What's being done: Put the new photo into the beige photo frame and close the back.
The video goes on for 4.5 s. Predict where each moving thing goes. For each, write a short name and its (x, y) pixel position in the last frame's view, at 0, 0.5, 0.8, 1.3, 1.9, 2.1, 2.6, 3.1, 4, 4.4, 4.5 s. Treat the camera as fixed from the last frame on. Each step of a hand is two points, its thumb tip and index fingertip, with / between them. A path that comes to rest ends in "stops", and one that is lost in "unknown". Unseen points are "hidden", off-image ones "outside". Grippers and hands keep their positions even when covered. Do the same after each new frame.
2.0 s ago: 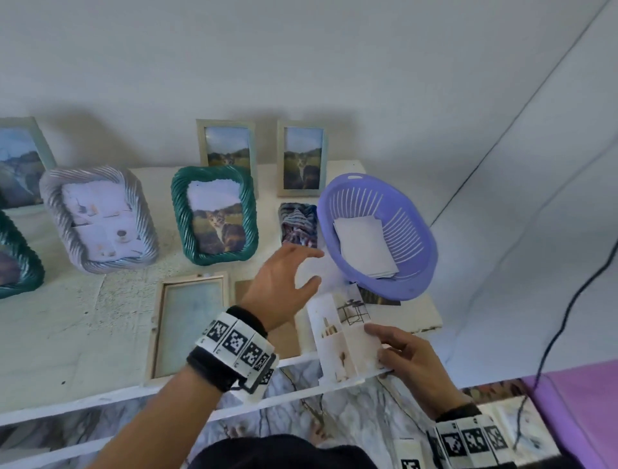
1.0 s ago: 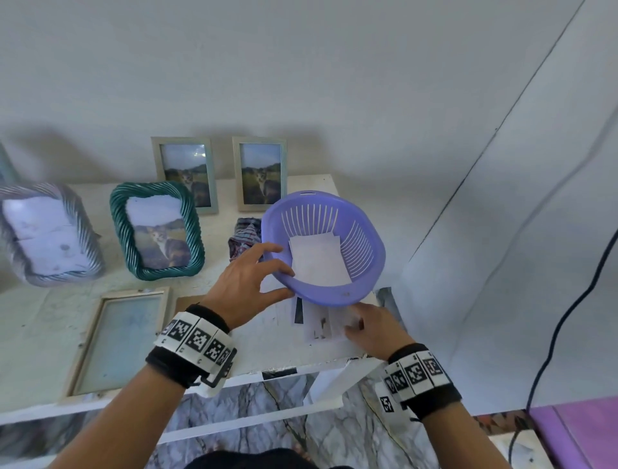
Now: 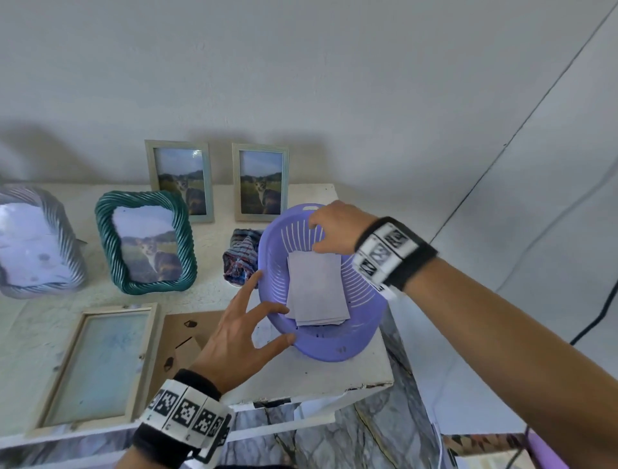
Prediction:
purple plastic basket: (323, 282) (321, 283) (324, 284) (338, 277) stops
white-backed collage photo: (317, 287) (315, 288) (312, 253) (130, 269) (71, 353) (76, 361) (72, 369) (70, 370) (50, 374) stops
brown backing board with stand: (185, 346) (185, 346) (185, 346) (185, 346) (185, 346) (185, 346) (185, 346) (185, 346) (167, 362) (150, 347) (110, 358)
left hand: (293, 341)/(289, 315) (293, 339)/(287, 316) (269, 312)/(270, 290) (109, 264)/(102, 241) (55, 355)/(53, 343) (60, 359)/(58, 345) (62, 366)/(63, 347) (66, 366)/(71, 330) (56, 373)/(60, 356) stops
right hand: (313, 243)/(316, 233) (311, 253)/(309, 249) (316, 219)/(303, 220) (168, 220)/(162, 201) (116, 331)/(111, 295) (122, 338)/(121, 306) (125, 346)/(131, 314) (126, 352)/(121, 318) (171, 366)/(194, 340) (158, 355)/(179, 338) (124, 363)/(147, 347)

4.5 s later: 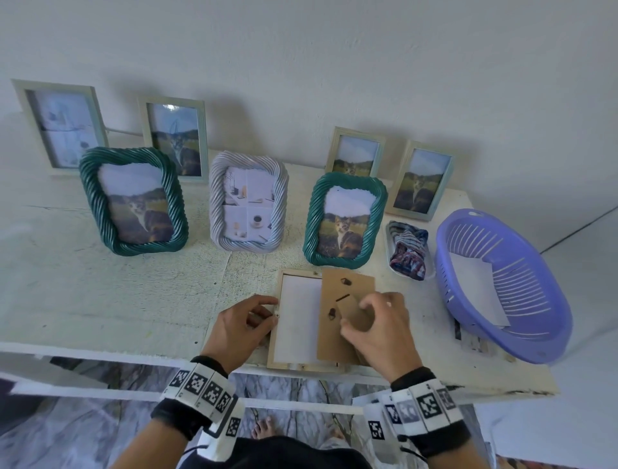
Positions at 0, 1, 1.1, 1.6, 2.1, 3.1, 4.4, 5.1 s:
beige photo frame: (305, 321) (309, 320) (309, 320) (309, 319) (309, 318) (308, 320) (305, 319) (347, 310)
brown backing board with stand: (346, 317) (309, 319) (309, 318) (310, 317) (309, 317) (308, 319) (305, 318) hidden
left hand: (273, 319)/(277, 305) (278, 318)/(280, 304) (278, 318)/(280, 304) (279, 316)/(285, 307) (274, 316)/(285, 307) (274, 316)/(284, 306) (275, 316)/(283, 303) (311, 283)/(321, 275)
right hand: (342, 323)/(360, 314) (344, 325)/(338, 318) (341, 325)/(339, 319) (332, 316)/(346, 317) (330, 307)/(337, 300) (332, 301)/(318, 275) (306, 344)/(314, 296) (368, 299)/(365, 278)

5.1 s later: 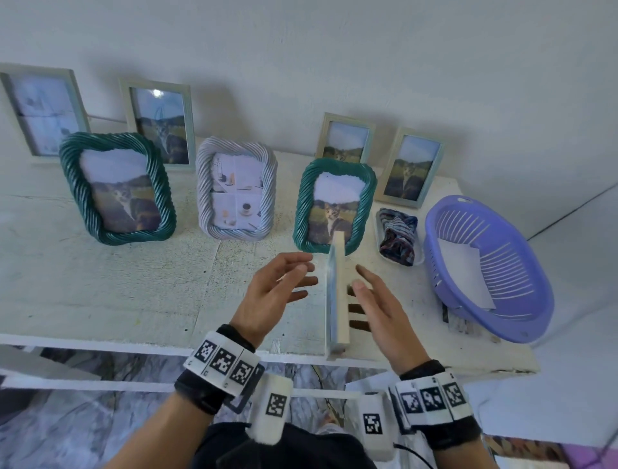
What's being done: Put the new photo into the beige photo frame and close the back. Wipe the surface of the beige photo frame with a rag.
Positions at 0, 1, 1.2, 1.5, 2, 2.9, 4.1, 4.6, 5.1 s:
white-backed collage photo: hidden (306, 294) (297, 296) (293, 290) (297, 290) (291, 293) (289, 305) (281, 313) (284, 304)
beige photo frame: (336, 295) (305, 294) (296, 296) (292, 290) (300, 288) (292, 290) (290, 302) (286, 303) (286, 299)
striped blue rag: (397, 236) (390, 221) (391, 218) (390, 218) (326, 258) (301, 258) (311, 273) (278, 286) (295, 271)
left hand: (300, 268)/(310, 261) (274, 263)/(272, 238) (262, 265)/(265, 239) (256, 262)/(255, 232) (272, 254)/(269, 226) (259, 255)/(258, 228) (255, 263)/(257, 234) (256, 261)/(260, 234) (250, 264)/(251, 235)
right hand: (357, 283)/(354, 263) (382, 228)/(389, 213) (381, 229)/(391, 221) (390, 229)/(388, 215) (327, 285)/(327, 254) (318, 291)/(301, 260) (328, 295)/(312, 288) (302, 318)/(282, 303) (302, 315)/(294, 287)

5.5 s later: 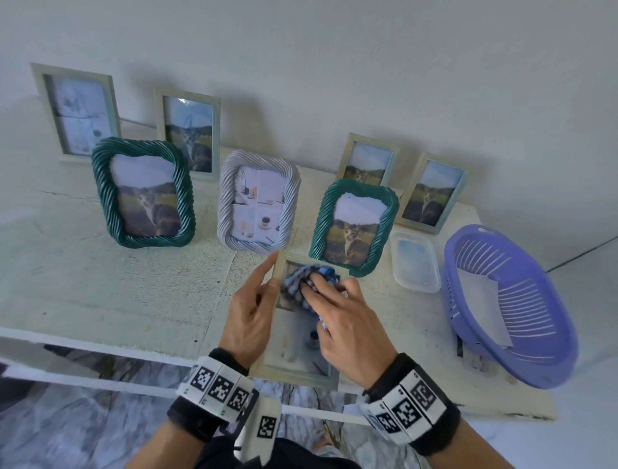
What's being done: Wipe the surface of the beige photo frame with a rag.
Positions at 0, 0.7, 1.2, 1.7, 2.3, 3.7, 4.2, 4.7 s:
white-backed collage photo: (299, 324) (297, 310) (302, 318) (297, 311) (299, 310) (322, 294) (323, 296) (324, 299)
beige photo frame: (301, 319) (297, 312) (305, 314) (297, 312) (298, 311) (325, 294) (300, 289) (325, 302)
striped blue rag: (309, 285) (307, 339) (314, 278) (309, 341) (390, 293) (413, 258) stops
left hand: (272, 278)/(275, 250) (266, 273)/(269, 246) (277, 274)/(276, 246) (269, 271)/(269, 243) (263, 271)/(263, 243) (321, 284)/(304, 253) (310, 264)/(328, 274) (291, 251)/(303, 259)
right hand: (324, 326)/(308, 296) (324, 357)/(311, 367) (326, 318)/(313, 283) (327, 371)/(307, 362) (395, 310)/(387, 286) (361, 283)/(332, 271) (314, 306)/(319, 279) (367, 274)/(335, 290)

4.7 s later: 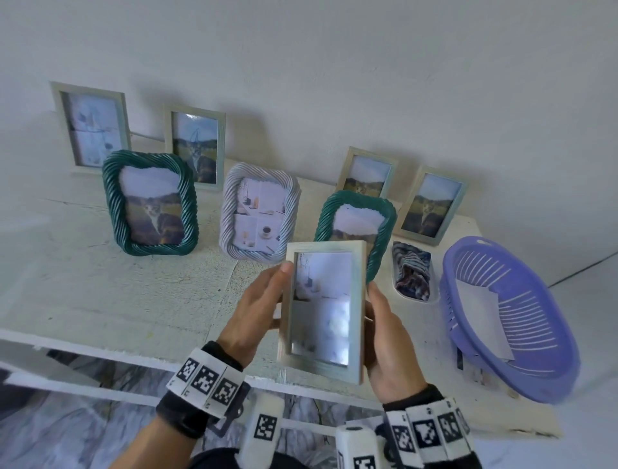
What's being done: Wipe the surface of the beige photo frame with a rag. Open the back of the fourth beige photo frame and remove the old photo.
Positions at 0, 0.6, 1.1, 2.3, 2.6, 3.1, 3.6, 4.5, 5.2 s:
white-backed collage photo: (322, 308) (330, 274) (311, 64) (288, 162) stops
beige photo frame: (323, 310) (328, 275) (311, 65) (288, 165) stops
beige photo frame: (195, 147) (195, 147) (195, 147) (195, 147) (195, 147) (193, 145) (197, 88) (323, 320) (337, 336)
left hand: (288, 259)/(301, 267) (290, 200)/(319, 242) outside/(303, 43) (279, 128)/(281, 153) (274, 74)/(276, 93) (169, 111)/(174, 106) (170, 33)/(177, 39) (328, 311)/(303, 257) (356, 344)/(328, 276)
right hand: (363, 282)/(332, 298) (381, 246)/(358, 250) (367, 37)/(362, 6) (320, 137)/(321, 150) (319, 109)/(319, 105) (219, 106)/(228, 106) (233, 48)/(229, 54) (370, 303)/(345, 299) (370, 303)/(343, 312)

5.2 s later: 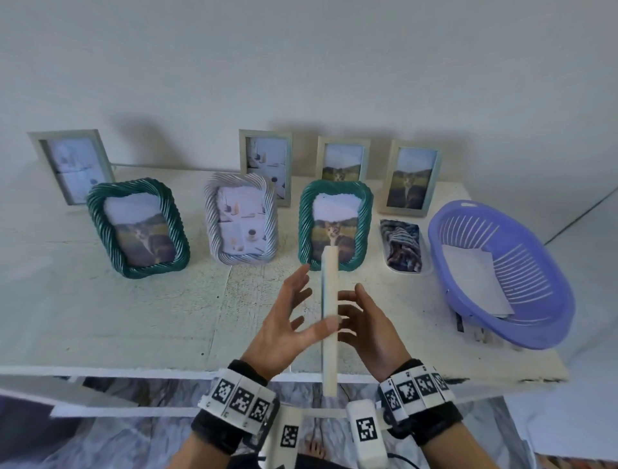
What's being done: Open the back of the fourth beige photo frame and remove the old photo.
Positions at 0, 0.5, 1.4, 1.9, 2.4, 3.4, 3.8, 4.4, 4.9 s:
beige photo frame: (330, 320) (326, 324) (327, 327) (328, 327) (328, 328) (326, 335) stops
left hand: (338, 324)/(309, 265) (293, 315)/(292, 307) (303, 312)/(293, 314) (302, 313)/(293, 314) (303, 316)/(292, 316) (303, 321)/(292, 321) (306, 328)/(295, 312) stops
right hand: (355, 284)/(332, 297) (357, 323)/(351, 312) (356, 327)/(361, 321) (362, 333)/(357, 324) (350, 293)/(354, 297) (324, 284)/(339, 287) (333, 319)/(338, 319) (325, 379)/(335, 383) (327, 377)/(334, 371)

